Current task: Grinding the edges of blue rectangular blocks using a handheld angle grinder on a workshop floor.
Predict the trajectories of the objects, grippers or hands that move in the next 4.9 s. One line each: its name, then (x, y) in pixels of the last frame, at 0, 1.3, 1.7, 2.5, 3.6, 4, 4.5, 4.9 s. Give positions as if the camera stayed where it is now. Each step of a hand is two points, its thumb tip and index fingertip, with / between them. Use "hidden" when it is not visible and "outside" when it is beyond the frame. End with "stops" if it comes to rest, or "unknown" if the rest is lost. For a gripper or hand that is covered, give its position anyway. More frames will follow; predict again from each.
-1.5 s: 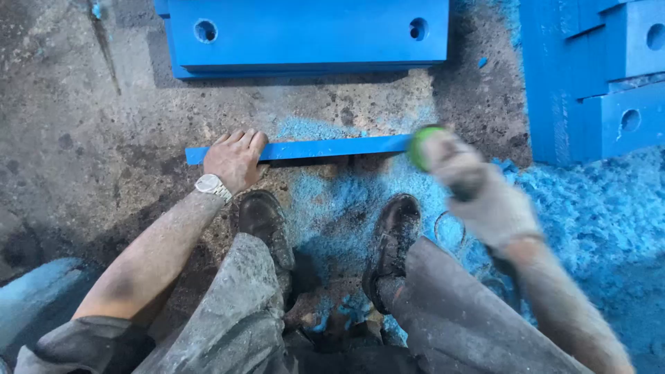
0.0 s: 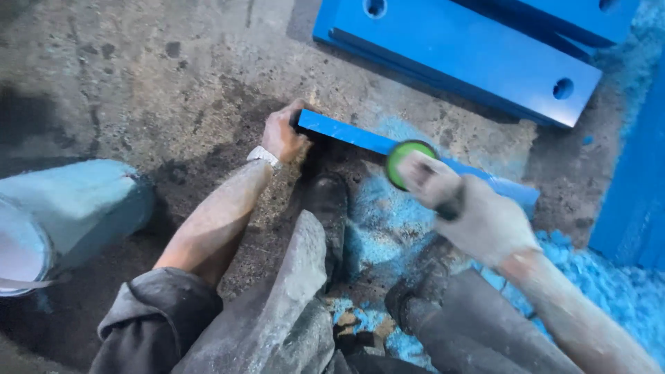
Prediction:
angle grinder with green disc: (442, 193) (396, 164) (379, 161) (378, 153) (590, 294) (641, 322) outside outside
blue rectangular block: (416, 158) (425, 160) (423, 161) (426, 164) (418, 167) (543, 173) outside outside
left hand: (309, 126)/(313, 111) (308, 139)/(315, 110) (310, 138)/(315, 110) (312, 139)/(317, 113) (311, 143)/(322, 121) (451, 147)/(475, 110) (662, 335)/outside outside
right hand: (432, 220)/(458, 199) (386, 194)/(409, 175) (370, 191)/(395, 174) (365, 185)/(398, 159) (564, 302)/(593, 294) (602, 331)/(621, 322) outside outside

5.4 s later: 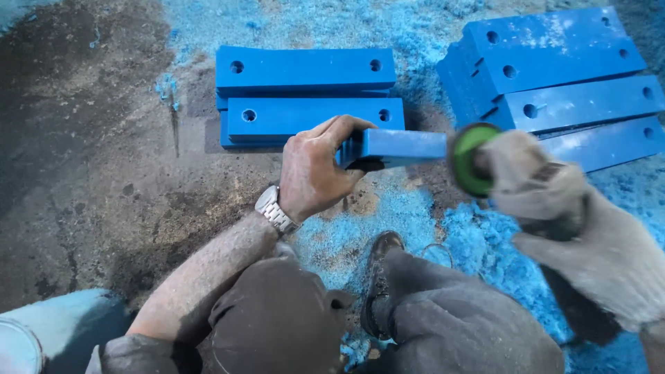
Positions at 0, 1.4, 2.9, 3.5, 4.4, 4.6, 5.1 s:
angle grinder with green disc: (540, 213) (427, 217) (365, 196) (256, 197) (490, 225) (521, 226) (537, 239)
blue rectangular block: (390, 150) (327, 192) (327, 194) (335, 199) (313, 167) (344, 174) (371, 188)
left hand: (366, 162)/(368, 128) (327, 202)/(324, 185) (246, 205)/(240, 187) (237, 210)/(232, 197) (275, 175)/(263, 149) (323, 182)/(327, 148) (361, 200)/(358, 164)
right hand: (513, 245)/(550, 211) (412, 230)/(439, 227) (361, 213)/(370, 198) (264, 212)/(273, 191) (475, 243)/(495, 229) (500, 256)/(527, 224) (516, 293)/(555, 233)

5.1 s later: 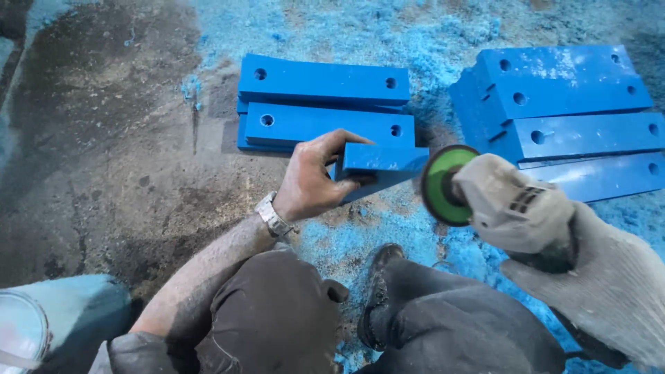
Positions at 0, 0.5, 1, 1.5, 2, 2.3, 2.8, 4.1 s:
angle grinder with green disc: (530, 229) (513, 216) (516, 234) (522, 235) (583, 238) (541, 252) (472, 251) (464, 274)
blue rectangular block: (379, 168) (390, 176) (398, 180) (403, 180) (411, 181) (408, 155) (441, 127) (322, 129)
left hand: (370, 179)/(369, 145) (392, 192)/(391, 160) (402, 203)/(408, 166) (403, 199)/(403, 165) (397, 198)/(402, 162) (373, 178)/(377, 149) (381, 168)/(376, 149) (411, 184)/(423, 175)
right hand: (510, 277)/(547, 224) (495, 274)/(525, 215) (507, 290)/(517, 226) (507, 290)/(523, 220) (555, 270)/(590, 235) (526, 268)/(524, 249) (469, 251)/(464, 240) (476, 270)/(465, 266)

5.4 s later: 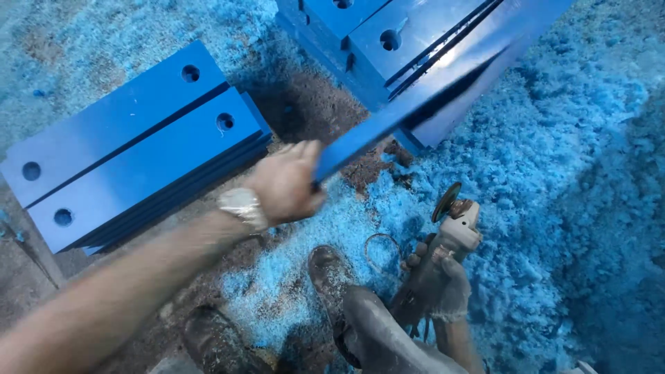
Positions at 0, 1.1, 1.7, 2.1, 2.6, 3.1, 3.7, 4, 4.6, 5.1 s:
angle grinder with green disc: (442, 255) (327, 245) (234, 280) (264, 259) (218, 284) (159, 317) (173, 318) (279, 259) (303, 248) (390, 222)
blue rectangular block: (421, 104) (189, 274) (185, 276) (182, 277) (165, 288) (192, 280) (202, 276) (210, 266) (218, 264) (189, 275)
left hand: (315, 188)/(312, 148) (178, 303)/(145, 285) (175, 297)/(166, 287) (176, 296)/(167, 285) (177, 297)/(164, 284) (191, 293)/(174, 276) (195, 292)/(180, 275) (195, 294)/(181, 278) (176, 307)/(173, 289) (158, 301)/(139, 295)
right hand: (452, 265)/(444, 246) (326, 285)/(335, 257) (231, 323)/(245, 264) (252, 311)/(280, 260) (207, 338)/(234, 280) (153, 363)/(180, 296) (168, 362)/(193, 297) (277, 300)/(292, 271) (297, 291)/(311, 249) (385, 246)/(393, 227)

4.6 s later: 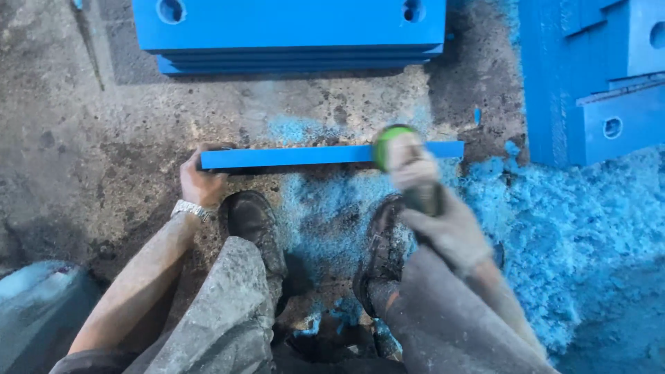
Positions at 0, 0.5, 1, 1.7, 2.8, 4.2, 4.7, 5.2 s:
angle grinder with green disc: (418, 185) (516, 205) (650, 241) outside (566, 251) (453, 181) (426, 179) (441, 187)
blue rectangular block: (332, 155) (340, 150) (381, 194) (467, 209) (333, 109) (305, 140) (301, 142) (306, 143)
left hand: (220, 170)/(226, 150) (227, 155)/(214, 139) (333, 192)/(346, 156) (449, 222)/(470, 188) (324, 123)/(322, 94) (274, 152)/(266, 130) (268, 143)/(264, 130) (265, 144)/(265, 127)
right hand: (401, 222)/(414, 189) (501, 224)/(508, 211) (608, 290)/(628, 244) outside/(649, 363) (528, 277)/(543, 258) (427, 212)/(458, 191) (393, 216)/(431, 191) (427, 225)/(444, 200)

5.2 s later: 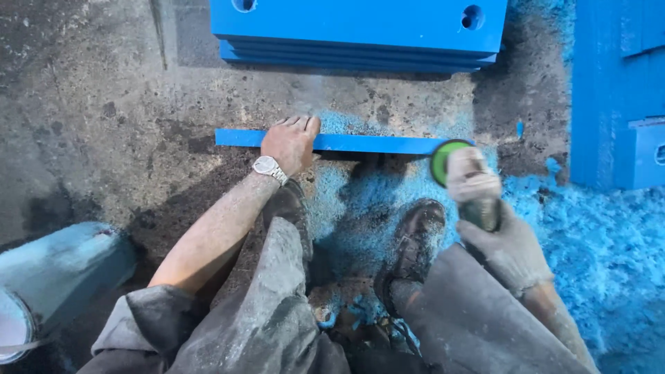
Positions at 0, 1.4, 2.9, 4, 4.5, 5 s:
angle grinder with green disc: (476, 197) (492, 199) (395, 184) (437, 192) (345, 185) (359, 177)
left hand: (307, 141)/(309, 125) (304, 151)/(304, 134) (232, 164)/(229, 143) (231, 166)/(235, 143) (228, 167)/(231, 142) (234, 163)/(232, 142)
right hand: (461, 231)/(476, 210) (466, 221)/(491, 207) (385, 218)/(403, 188) (428, 225)/(441, 203) (340, 218)/(355, 182) (353, 216)/(369, 178)

